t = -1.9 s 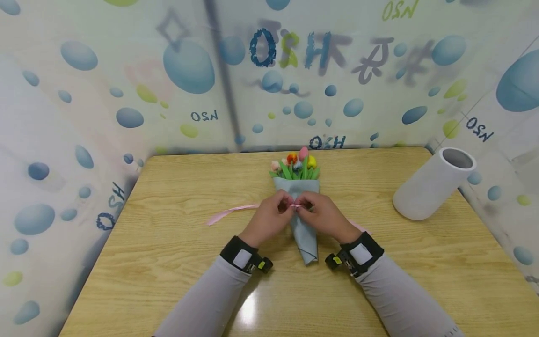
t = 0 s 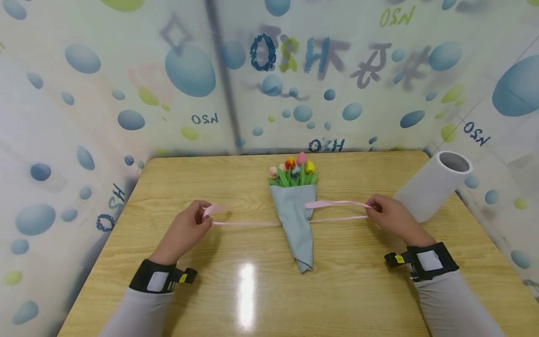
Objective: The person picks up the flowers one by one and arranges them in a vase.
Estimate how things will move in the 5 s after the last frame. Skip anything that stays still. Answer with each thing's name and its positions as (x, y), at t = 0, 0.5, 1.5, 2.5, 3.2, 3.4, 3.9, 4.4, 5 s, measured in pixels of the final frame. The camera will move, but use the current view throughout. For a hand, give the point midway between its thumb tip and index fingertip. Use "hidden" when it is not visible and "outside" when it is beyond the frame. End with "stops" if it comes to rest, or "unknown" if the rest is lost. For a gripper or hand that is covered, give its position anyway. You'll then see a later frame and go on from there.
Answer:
pink ribbon: (324, 220) (324, 224) (370, 207) stops
bunch of tulips: (294, 176) (294, 176) (294, 176) (293, 176) (293, 176) (293, 176) (300, 169) (303, 169) (306, 164)
red-orange tulip: (290, 166) (290, 166) (290, 166) (290, 166) (291, 166) (291, 167) (298, 156) (302, 153) (304, 145)
left hand: (206, 213) (192, 223) (223, 200) (271, 200) (276, 204) stops
right hand: (362, 210) (372, 223) (338, 202) (311, 198) (303, 199) stops

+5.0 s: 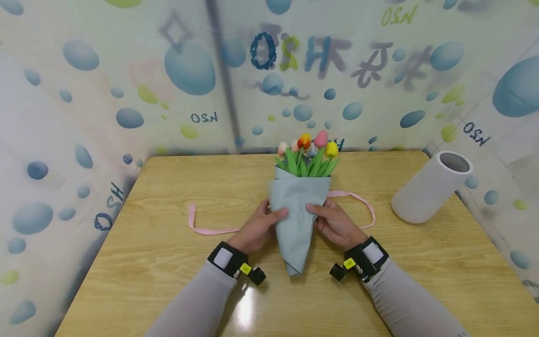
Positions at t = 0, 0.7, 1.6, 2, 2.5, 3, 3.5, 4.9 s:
blue wrapping paper: (296, 217) (286, 215) (280, 211) (280, 208) (276, 210) (291, 220) (295, 224) (292, 229)
bunch of tulips: (307, 164) (304, 169) (298, 170) (296, 167) (296, 178) (299, 182) stops
red-orange tulip: (304, 144) (298, 154) (292, 160) (291, 159) (294, 160) stops
left hand: (279, 203) (248, 209) (253, 204) (271, 214) (298, 241) (310, 262) (311, 273) (268, 235)
right hand: (302, 201) (299, 202) (291, 200) (290, 195) (304, 189) unknown

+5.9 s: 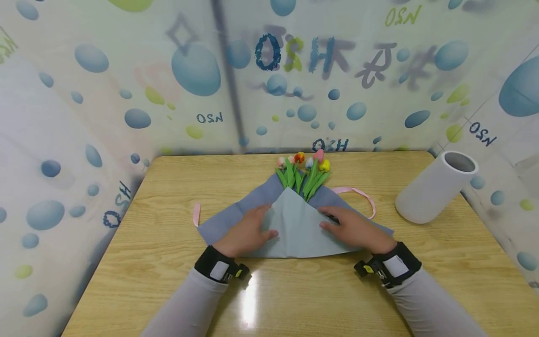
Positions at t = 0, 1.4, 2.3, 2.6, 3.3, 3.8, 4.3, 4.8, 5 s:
blue wrapping paper: (295, 227) (293, 235) (294, 241) (294, 238) (294, 229) (295, 225) (295, 221) (296, 217) (296, 215)
left hand: (269, 219) (249, 242) (255, 238) (256, 234) unknown
right hand: (315, 216) (321, 235) (322, 233) (322, 230) (321, 221) (321, 216) (321, 212) (320, 208) (319, 206)

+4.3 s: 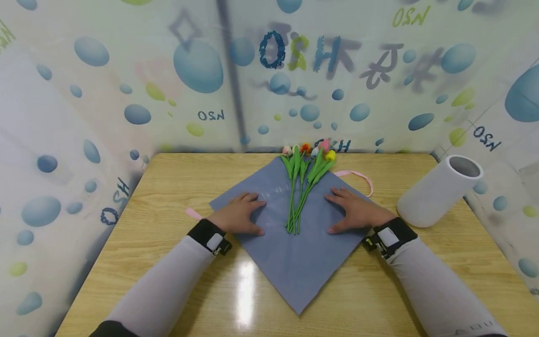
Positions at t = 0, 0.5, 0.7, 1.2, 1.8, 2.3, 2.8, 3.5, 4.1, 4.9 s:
right hand: (323, 213) (321, 209) (321, 207) (320, 204) (321, 203) (328, 208) (350, 186) (444, 159) (450, 176) (437, 190)

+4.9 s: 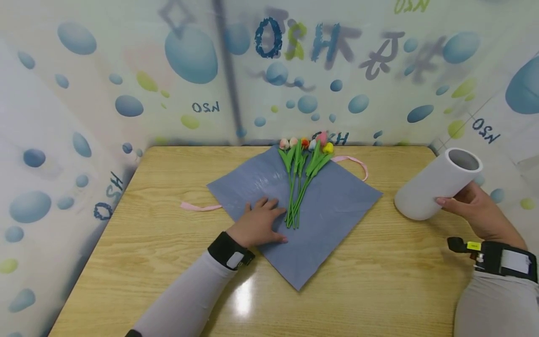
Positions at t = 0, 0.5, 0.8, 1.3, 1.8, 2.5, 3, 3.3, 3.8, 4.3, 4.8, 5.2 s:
blue wrapping paper: (295, 206) (293, 206) (292, 205) (290, 205) (283, 206) (272, 207) (266, 208) (262, 208) (258, 208) (255, 208) (252, 208) (249, 209)
bunch of tulips: (302, 170) (301, 171) (300, 171) (299, 171) (291, 171) (281, 173) (276, 172) (271, 172) (268, 171) (266, 171) (263, 171) (261, 171)
red-orange tulip: (305, 145) (304, 145) (304, 145) (303, 146) (295, 146) (284, 147) (279, 146) (274, 146) (271, 146) (269, 146) (266, 146) (265, 146)
white ceramic vase: (436, 184) (433, 184) (430, 184) (423, 183) (416, 183) (403, 184) (393, 185) (385, 187) (371, 189) (362, 191) (358, 192) (355, 194)
right hand: (435, 184) (433, 182) (429, 182) (421, 181) (413, 180) (401, 183) (391, 185) (385, 186) (371, 189) (362, 191) (357, 192) (355, 194)

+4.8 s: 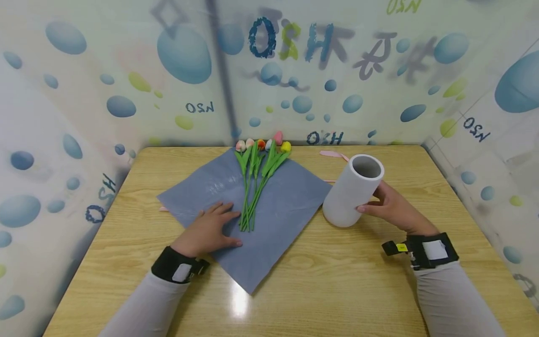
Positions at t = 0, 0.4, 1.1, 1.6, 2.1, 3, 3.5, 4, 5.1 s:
red-orange tulip: (261, 146) (259, 146) (260, 146) (260, 146) (260, 146) (260, 146) (260, 146) (260, 147) (273, 115)
left hand: (236, 228) (233, 228) (232, 228) (230, 221) (242, 183) (245, 176) (245, 180) (243, 180) (254, 172)

